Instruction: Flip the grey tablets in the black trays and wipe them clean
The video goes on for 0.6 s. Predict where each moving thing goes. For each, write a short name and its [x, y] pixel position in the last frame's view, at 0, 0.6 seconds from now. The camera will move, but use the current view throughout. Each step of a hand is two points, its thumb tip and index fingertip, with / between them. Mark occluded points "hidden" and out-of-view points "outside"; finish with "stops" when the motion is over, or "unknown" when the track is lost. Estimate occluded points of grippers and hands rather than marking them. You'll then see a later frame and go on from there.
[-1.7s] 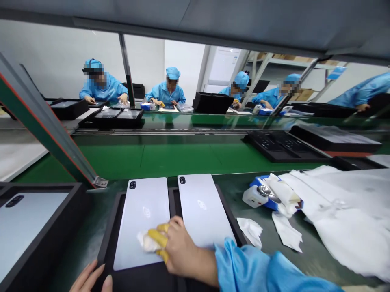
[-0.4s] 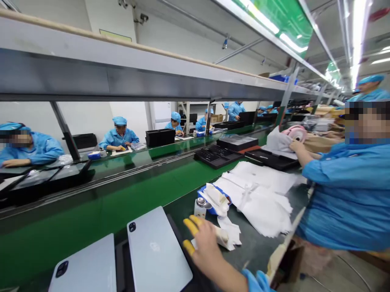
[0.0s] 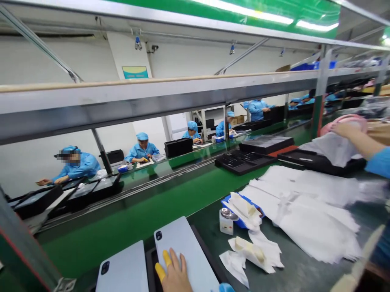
grey tablet: [123, 272] [133, 268]
grey tablet: [185, 255] [201, 235]
right hand: [160, 274]/[154, 269] [207, 237]/[201, 231]

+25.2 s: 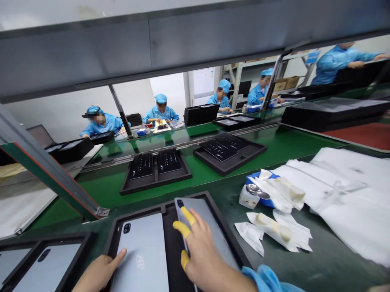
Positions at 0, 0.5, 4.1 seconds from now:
grey tablet: [141, 255] [147, 250] hidden
grey tablet: [204, 239] [235, 238] [182, 214]
left hand: [125, 245]/[109, 273] [136, 244]/[135, 244] unknown
right hand: [192, 257]/[174, 224] [231, 219]/[229, 219] [196, 228]/[189, 237]

